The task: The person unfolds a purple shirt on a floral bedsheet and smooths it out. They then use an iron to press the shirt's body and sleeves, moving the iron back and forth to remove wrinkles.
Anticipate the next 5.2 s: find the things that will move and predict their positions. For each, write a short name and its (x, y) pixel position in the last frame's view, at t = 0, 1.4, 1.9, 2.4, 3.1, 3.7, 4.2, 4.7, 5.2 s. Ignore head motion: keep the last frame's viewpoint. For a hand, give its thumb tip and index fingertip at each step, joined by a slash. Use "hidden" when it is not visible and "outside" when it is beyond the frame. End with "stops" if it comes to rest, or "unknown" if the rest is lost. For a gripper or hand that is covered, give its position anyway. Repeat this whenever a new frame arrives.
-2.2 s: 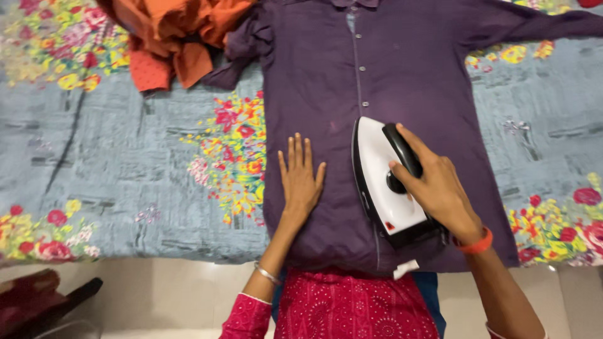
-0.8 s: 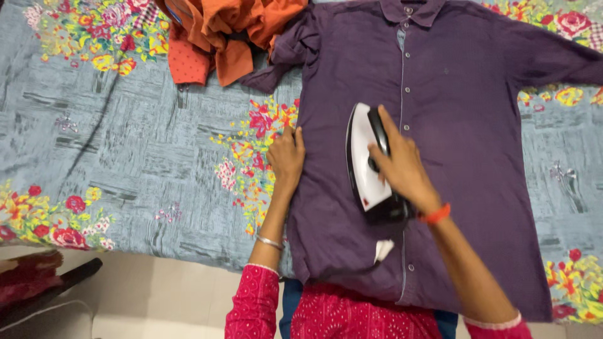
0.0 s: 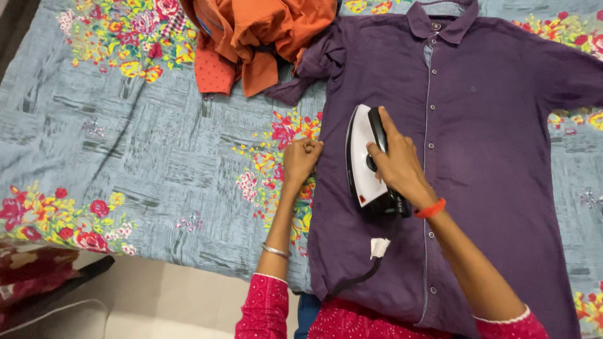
white and black electric iron: (374, 162) (343, 152) (338, 151) (404, 172) (404, 102) (401, 78) (393, 76) (378, 63) (368, 43)
left hand: (321, 142)/(319, 150) (308, 139)/(312, 138) (296, 139)/(302, 137) (323, 135)/(325, 124) (341, 61)/(337, 42) (326, 71)/(337, 45) (328, 68)/(333, 43) stops
right hand: (371, 145)/(385, 108) (338, 137)/(347, 98) (331, 134)/(342, 96) (407, 157)/(423, 113) (407, 80)/(421, 48) (402, 52)/(412, 18) (393, 53)/(402, 17) (375, 39)/(383, 3) (367, 16)/outside

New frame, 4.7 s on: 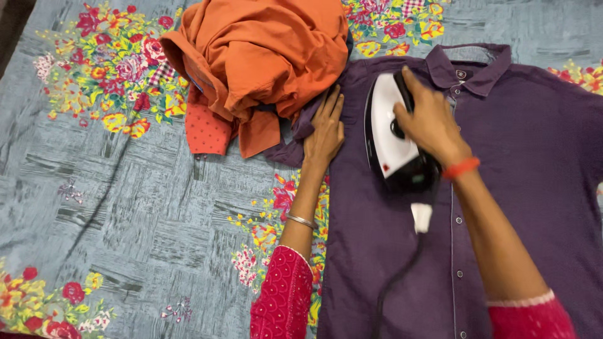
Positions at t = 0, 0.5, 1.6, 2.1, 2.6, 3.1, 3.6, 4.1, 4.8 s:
white and black electric iron: (399, 132) (387, 105) (388, 223) (442, 261) (428, 265) (412, 300) (381, 312) (359, 338) (439, 328)
left hand: (337, 122)/(341, 94) (336, 123)/(341, 95) (346, 125)/(348, 99) (374, 205)/(365, 176) (340, 253)/(325, 230) (328, 314)/(320, 309) (320, 314)/(315, 316) (302, 303)/(302, 300) (385, 257)/(384, 231)
right hand: (397, 107)/(406, 66) (387, 77)/(395, 45) (394, 202)/(411, 157) (443, 239)/(463, 195) (428, 243)/(452, 200) (411, 279)/(431, 233) (378, 294)/(397, 246) (351, 320)/(374, 271) (446, 312)/(475, 269)

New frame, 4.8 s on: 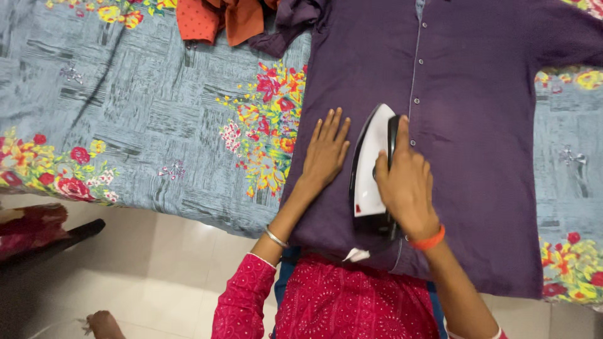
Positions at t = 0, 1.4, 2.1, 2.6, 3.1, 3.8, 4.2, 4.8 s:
white and black electric iron: (378, 169) (403, 215) (477, 183) (495, 180) (519, 180) (537, 191) (533, 193) (492, 123)
left hand: (347, 140)/(346, 118) (345, 146)/(342, 128) (421, 134)/(423, 106) (421, 135)/(423, 108) (421, 136)/(423, 109) (420, 136)/(422, 108) (420, 134)/(421, 109) (428, 85)/(429, 60)
right hand: (383, 153)/(409, 118) (412, 204)/(433, 164) (485, 158)/(504, 119) (504, 159)/(526, 119) (532, 158)/(554, 121) (552, 168)/(580, 132) (546, 166)/(578, 131) (497, 97)/(515, 56)

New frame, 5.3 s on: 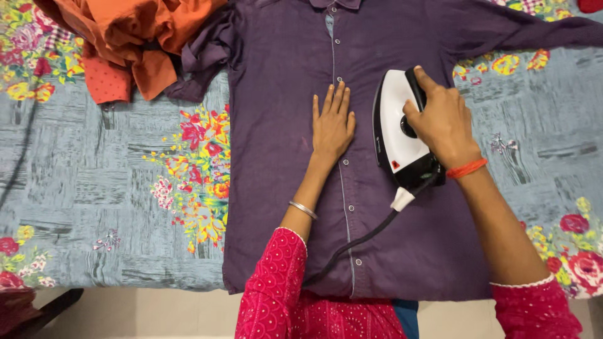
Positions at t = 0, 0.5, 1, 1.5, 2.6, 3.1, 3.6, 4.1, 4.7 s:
white and black electric iron: (406, 130) (424, 120) (405, 81) (390, 43) (403, 56) (417, 69) (445, 119) (416, 139) (421, 138)
left hand: (352, 113)/(346, 88) (350, 115)/(347, 91) (356, 53)/(357, 35) (356, 20)/(366, 1) (366, 41)/(370, 14) (370, 75)/(359, 45) (372, 102)/(362, 75) (366, 132)/(357, 104) (372, 133)/(365, 109)
right hand: (408, 103)/(420, 66) (430, 93)/(447, 57) (408, 62)/(421, 24) (391, 18)/outside (406, 31)/outside (420, 46)/(436, 7) (443, 96)/(455, 57) (417, 115)/(427, 79) (422, 116)/(435, 75)

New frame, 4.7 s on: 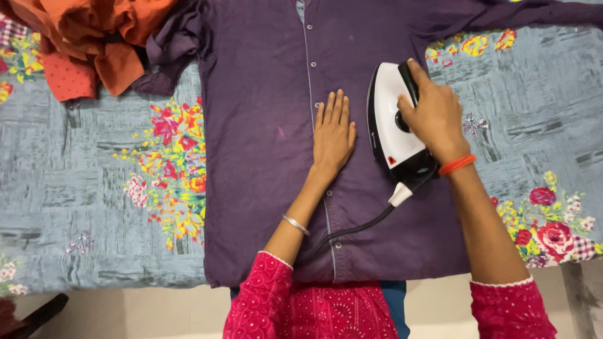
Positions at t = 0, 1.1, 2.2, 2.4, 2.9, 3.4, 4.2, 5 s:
white and black electric iron: (400, 124) (406, 139) (404, 145) (383, 156) (357, 123) (352, 124) (353, 120) (392, 160)
left hand: (352, 122)/(345, 96) (352, 125)/(344, 100) (348, 115)/(344, 91) (333, 118)/(325, 93) (321, 131)/(316, 105) (318, 129)/(312, 103) (319, 129)/(313, 103) (339, 134)/(334, 109)
right hand: (401, 101)/(412, 58) (409, 115)/(421, 79) (399, 125)/(409, 83) (379, 139)/(387, 97) (353, 99)/(363, 62) (349, 101)/(358, 63) (350, 95)/(361, 56) (391, 135)/(401, 93)

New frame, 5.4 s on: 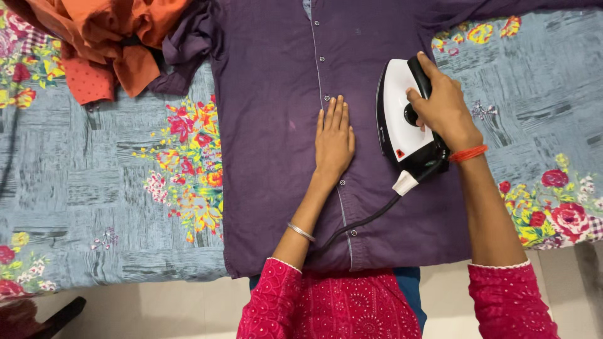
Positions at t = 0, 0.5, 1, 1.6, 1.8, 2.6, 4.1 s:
white and black electric iron: (411, 118) (421, 125) (439, 140) (460, 177) (469, 198) (385, 178) (446, 167)
left hand: (349, 126)/(344, 103) (348, 127)/(342, 103) (349, 125)/(343, 100) (350, 126)/(343, 101) (349, 126)/(343, 102) (333, 126)/(333, 106) (344, 136)/(345, 114)
right hand: (410, 94)/(423, 54) (421, 98)/(436, 58) (443, 117)/(458, 78) (460, 152)/(475, 111) (468, 178)/(481, 138) (377, 158)/(387, 114) (450, 143)/(467, 106)

